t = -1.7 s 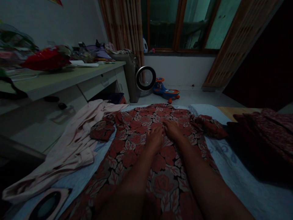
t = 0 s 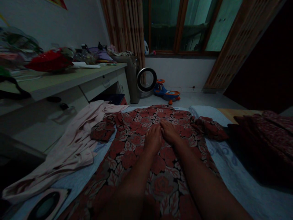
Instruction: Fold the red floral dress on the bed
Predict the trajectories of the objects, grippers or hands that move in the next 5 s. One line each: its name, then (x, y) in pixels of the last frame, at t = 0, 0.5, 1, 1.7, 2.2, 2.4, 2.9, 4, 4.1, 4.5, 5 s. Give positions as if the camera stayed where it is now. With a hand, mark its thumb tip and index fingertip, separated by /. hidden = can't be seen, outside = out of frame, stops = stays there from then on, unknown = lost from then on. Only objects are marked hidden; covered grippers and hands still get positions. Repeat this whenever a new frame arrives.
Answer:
left hand: (160, 136)/(161, 126) (160, 135)/(162, 130) (154, 128)/(155, 125) (140, 121)/(139, 119) (145, 121)/(144, 117) (143, 120)/(141, 117) (141, 120)/(142, 117) (141, 122)/(142, 119) (144, 121)/(146, 117) (152, 123)/(152, 120) (150, 120)/(150, 117)

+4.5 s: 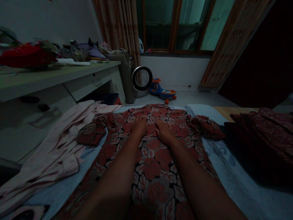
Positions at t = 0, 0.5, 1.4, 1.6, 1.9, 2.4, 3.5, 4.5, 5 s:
left hand: (146, 124)/(147, 120) (144, 121)/(145, 117) (150, 125)/(150, 120) (149, 122)/(149, 118) (157, 127)/(161, 115) (158, 130)/(164, 124) (164, 128)/(165, 124) (163, 130)/(163, 122) (163, 130)/(162, 121)
right hand: (156, 129)/(154, 121) (156, 129)/(154, 122) (157, 129)/(154, 122) (157, 129)/(155, 121) (159, 130)/(161, 115) (168, 126)/(167, 123) (168, 125)/(166, 120) (175, 122)/(177, 120) (167, 118)/(168, 115)

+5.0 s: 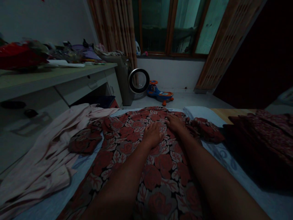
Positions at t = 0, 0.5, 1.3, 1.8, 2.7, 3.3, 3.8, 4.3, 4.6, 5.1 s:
left hand: (162, 133)/(161, 124) (162, 134)/(159, 124) (162, 133)/(159, 125) (162, 134)/(160, 125) (162, 133)/(160, 124) (162, 133)/(160, 125) (154, 126)/(155, 125) (152, 127)/(154, 125) (151, 126)/(152, 122) (138, 115)/(139, 115)
right hand: (166, 121)/(166, 117) (163, 116)/(163, 115) (172, 115)/(176, 114) (164, 116)/(163, 115) (167, 116)/(169, 114) (165, 116)/(166, 115) (161, 124)/(159, 124) (154, 135)/(153, 128) stops

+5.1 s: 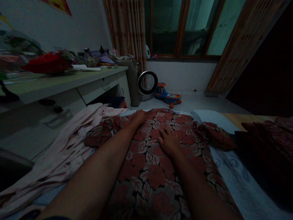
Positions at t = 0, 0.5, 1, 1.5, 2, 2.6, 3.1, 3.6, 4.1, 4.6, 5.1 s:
red floral dress: (157, 163) (159, 162) (158, 161) (158, 162) (158, 164) (150, 168) (151, 169) (150, 168) (151, 173) (152, 176) (153, 177)
left hand: (145, 116)/(146, 115) (142, 113)/(141, 112) (152, 115)/(152, 115) (152, 119)/(155, 117) (167, 154)/(169, 143) (172, 184)/(170, 166) (172, 198)/(166, 171) (171, 196)/(166, 171) outside/(172, 210) outside/(172, 212) outside/(173, 212)
right hand: (159, 137)/(159, 130) (159, 137)/(159, 130) (159, 137)/(159, 130) (159, 137)/(161, 128) (170, 133)/(166, 126) (170, 136)/(169, 133) (183, 154)/(182, 147) (193, 178)/(190, 166) (187, 204)/(182, 185) outside/(177, 215) outside/(190, 219)

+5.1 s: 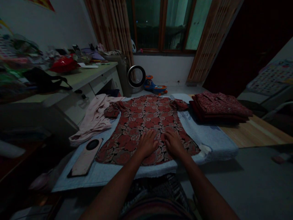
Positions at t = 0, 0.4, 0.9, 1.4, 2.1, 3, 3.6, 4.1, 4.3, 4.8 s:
left hand: (156, 141)/(157, 133) (156, 142)/(157, 133) (157, 142)/(157, 133) (157, 142)/(157, 133) (156, 142)/(157, 133) (156, 142)/(156, 133) (156, 142)/(157, 134) (156, 142)/(157, 135) (154, 139)/(155, 131) (139, 140)/(139, 134)
right hand: (167, 140)/(164, 134) (174, 138)/(171, 133) (167, 139)/(166, 133) (169, 139)/(168, 133) (169, 139)/(168, 133) (165, 140)/(165, 132) (163, 142)/(160, 136) stops

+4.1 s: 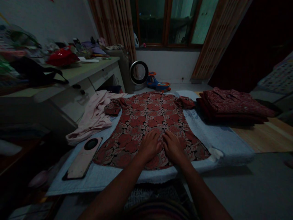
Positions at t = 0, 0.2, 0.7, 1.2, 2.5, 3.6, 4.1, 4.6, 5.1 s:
left hand: (159, 143)/(161, 135) (158, 140)/(159, 130) (141, 140)/(141, 133) (123, 130)/(124, 125) (128, 139)/(128, 136) (161, 150)/(160, 138) stops
right hand: (165, 142)/(163, 135) (164, 142)/(162, 135) (165, 142)/(162, 135) (164, 142)/(162, 136) (164, 142)/(162, 136) (167, 143)/(164, 136) (170, 142)/(167, 137) (169, 147)/(167, 139) (170, 146)/(167, 139)

